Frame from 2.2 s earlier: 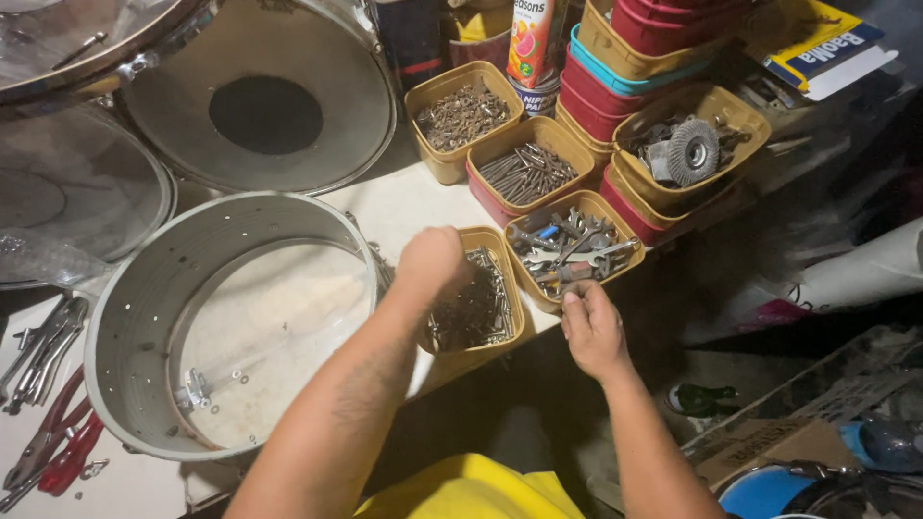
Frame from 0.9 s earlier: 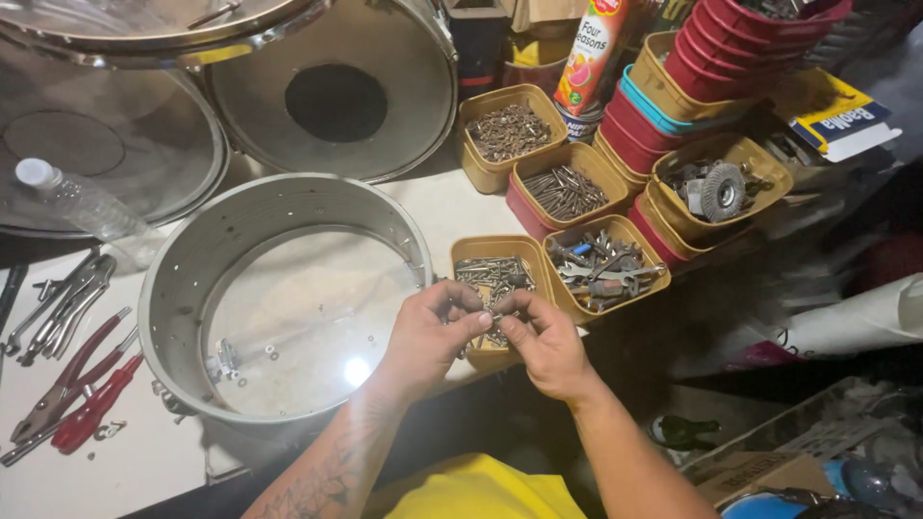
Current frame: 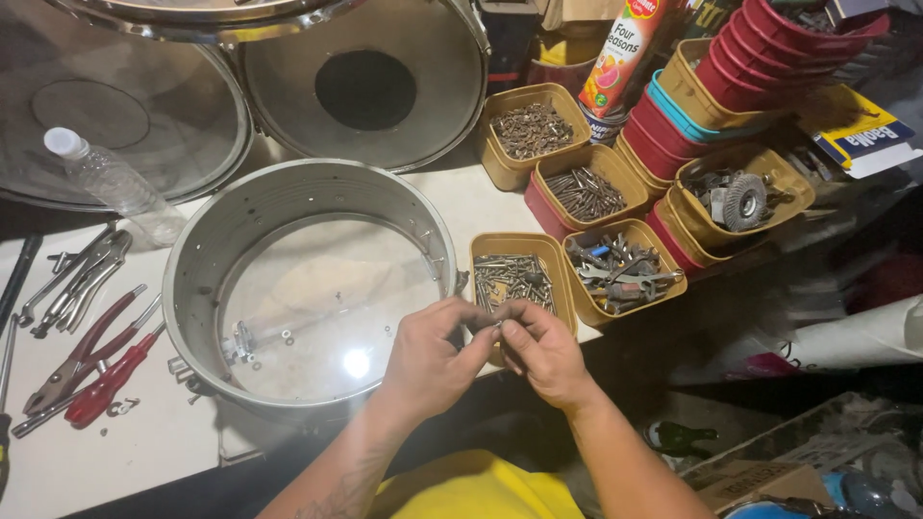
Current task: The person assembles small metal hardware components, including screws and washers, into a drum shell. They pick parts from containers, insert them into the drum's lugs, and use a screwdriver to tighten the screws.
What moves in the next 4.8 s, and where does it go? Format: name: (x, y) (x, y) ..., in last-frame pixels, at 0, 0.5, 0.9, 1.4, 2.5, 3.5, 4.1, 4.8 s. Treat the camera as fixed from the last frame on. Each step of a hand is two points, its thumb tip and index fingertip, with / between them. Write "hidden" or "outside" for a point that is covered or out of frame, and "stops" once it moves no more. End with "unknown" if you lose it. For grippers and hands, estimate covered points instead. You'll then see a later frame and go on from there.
small metal drum lug: (500, 332) (507, 342) (508, 344) (497, 340) (387, 305) (392, 305) (373, 296) (370, 307)
small silver screw: (492, 326) (495, 338) (500, 339) (487, 335) hidden hidden (353, 301) (358, 307)
left hand: (497, 328)/(493, 325) (502, 342)/(499, 339) (495, 341)/(494, 334) (498, 343)/(489, 343) (355, 304)/(354, 307) (356, 304)/(352, 302) (344, 306)/(350, 312) (353, 310)/(357, 309)
right hand: (508, 324)/(494, 322) (514, 322)/(492, 341) (507, 325)/(506, 337) (502, 331)/(508, 351) (370, 275)/(373, 300) (384, 275)/(382, 298) (358, 308)/(354, 291) (366, 291)/(365, 320)

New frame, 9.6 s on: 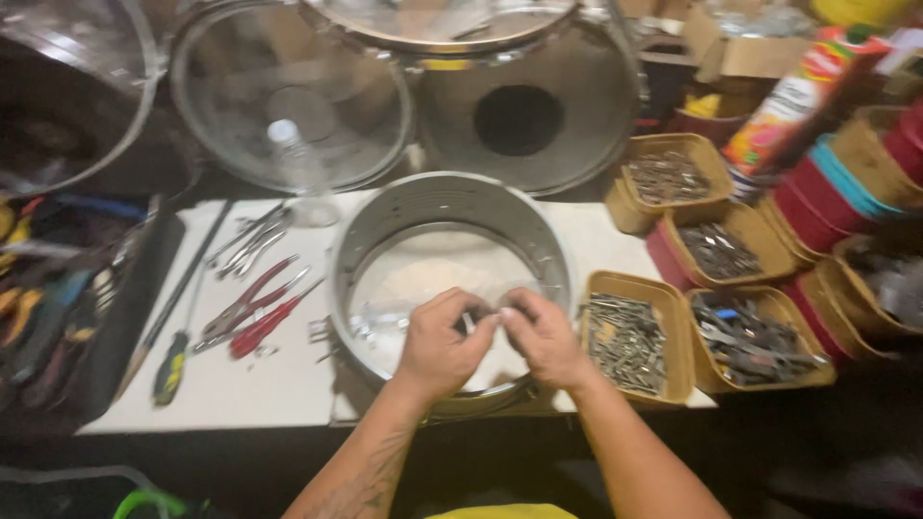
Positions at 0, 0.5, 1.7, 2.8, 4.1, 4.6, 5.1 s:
green and yellow screwdriver: (176, 353) (176, 353) (129, 337) (344, 390) (340, 382) (345, 381) (344, 375)
left hand: (495, 315)/(491, 315) (218, 290)/(215, 290) (123, 372)/(106, 362) (290, 431)/(289, 396) (265, 402)/(289, 415) (291, 421)/(289, 382) (294, 404)/(304, 378)
right hand: (506, 311)/(495, 312) (524, 292)/(511, 322) (492, 303)/(485, 311) (487, 316)/(482, 322) (497, 313)/(493, 316) (502, 310)/(496, 313) (503, 318)/(497, 304)

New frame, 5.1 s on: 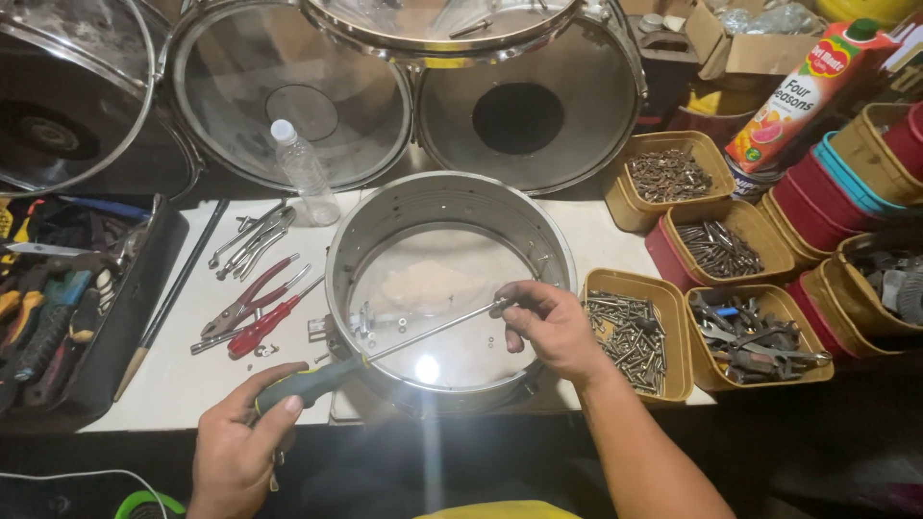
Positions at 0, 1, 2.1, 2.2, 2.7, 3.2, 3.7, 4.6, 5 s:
green and yellow screwdriver: (343, 369) (346, 367) (345, 368) (344, 372) (181, 346) (156, 361) stops
small metal drum lug: (511, 308) (513, 314) (513, 315) (512, 312) (521, 318) (515, 322) (479, 347) (461, 401) (464, 413)
small silver screw: (498, 304) (502, 311) (503, 309) (502, 308) (518, 305) (511, 310) (493, 333) (453, 387) (460, 403)
left hand: (294, 398)/(304, 373) (307, 400)/(302, 360) (278, 381)/(302, 380) (270, 367)/(304, 396) (161, 383)/(158, 381) (155, 382)/(134, 382) (453, 368)/(442, 345) (437, 398)/(435, 386) (448, 414)/(448, 396)
right hand: (502, 314)/(496, 300) (503, 318)/(500, 310) (503, 313)/(501, 310) (500, 314)/(498, 308) (521, 312)/(511, 307) (511, 312)/(505, 309) (474, 348)/(471, 349) (458, 394)/(445, 387) (474, 405)/(454, 404)

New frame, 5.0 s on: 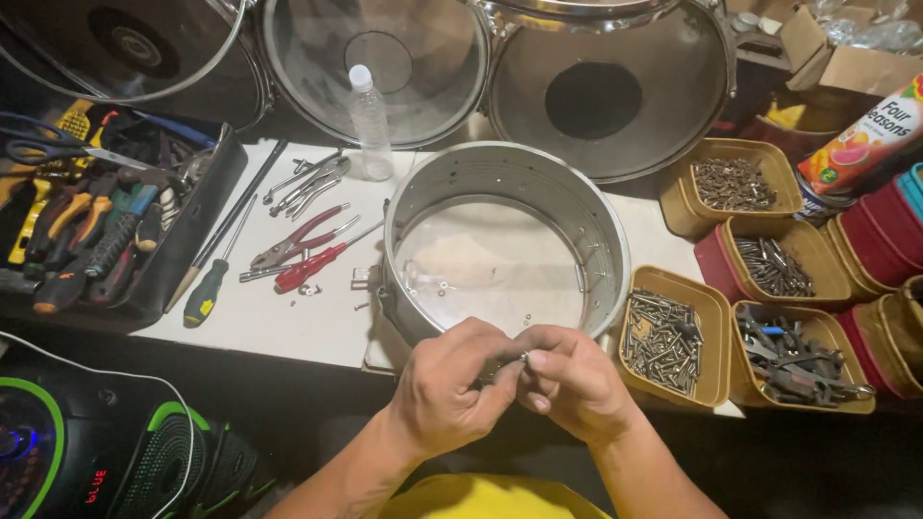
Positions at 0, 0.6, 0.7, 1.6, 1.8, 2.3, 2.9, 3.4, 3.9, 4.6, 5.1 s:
small metal drum lug: (525, 366) (521, 371) (522, 369) (513, 367) (513, 366) (524, 293) (541, 250) (541, 257) stops
left hand: (515, 362)/(520, 343) (511, 363)/(506, 374) (513, 361)/(508, 375) (508, 357)/(508, 373) (507, 355)/(508, 371) (519, 289)/(517, 286) (545, 238)/(542, 255) (539, 243)/(545, 265) (542, 239)/(544, 262) (533, 247)/(536, 261) (541, 244)/(542, 261)
right hand: (530, 363)/(509, 359) (520, 375)/(517, 364) (527, 372)/(517, 360) (512, 372)/(513, 357) (516, 372)/(511, 357) (528, 293)/(526, 284) (543, 245)/(546, 233) (544, 247)/(548, 235) (544, 241)/(546, 236) (537, 252)/(540, 240) (536, 244)/(528, 243)

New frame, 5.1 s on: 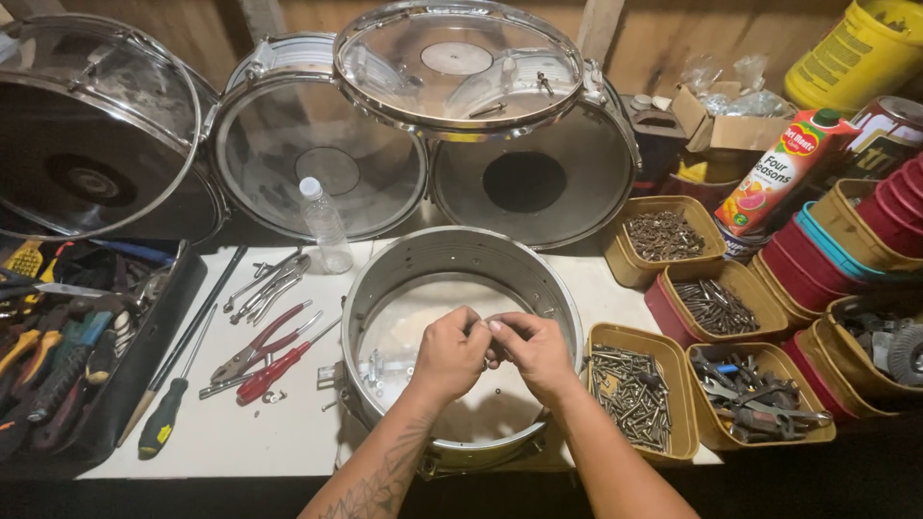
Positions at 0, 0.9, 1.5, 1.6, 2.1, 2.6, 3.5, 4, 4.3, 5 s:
left hand: (491, 324)/(495, 340) (476, 328)/(484, 347) (479, 335)/(487, 353) (479, 335)/(486, 351) (478, 332)/(486, 347) (479, 333)/(488, 352) (474, 337)/(472, 339) (488, 341)/(478, 346) (488, 341)/(477, 348) (477, 340)/(483, 365)
right hand: (487, 323)/(481, 322) (488, 337)/(482, 334) (486, 341)/(488, 333) (487, 341)/(489, 331) (485, 334)/(482, 328) (487, 338)/(485, 328) (482, 332)/(478, 328) (491, 334)/(488, 335) (490, 337)/(487, 336) (491, 343)/(486, 335)

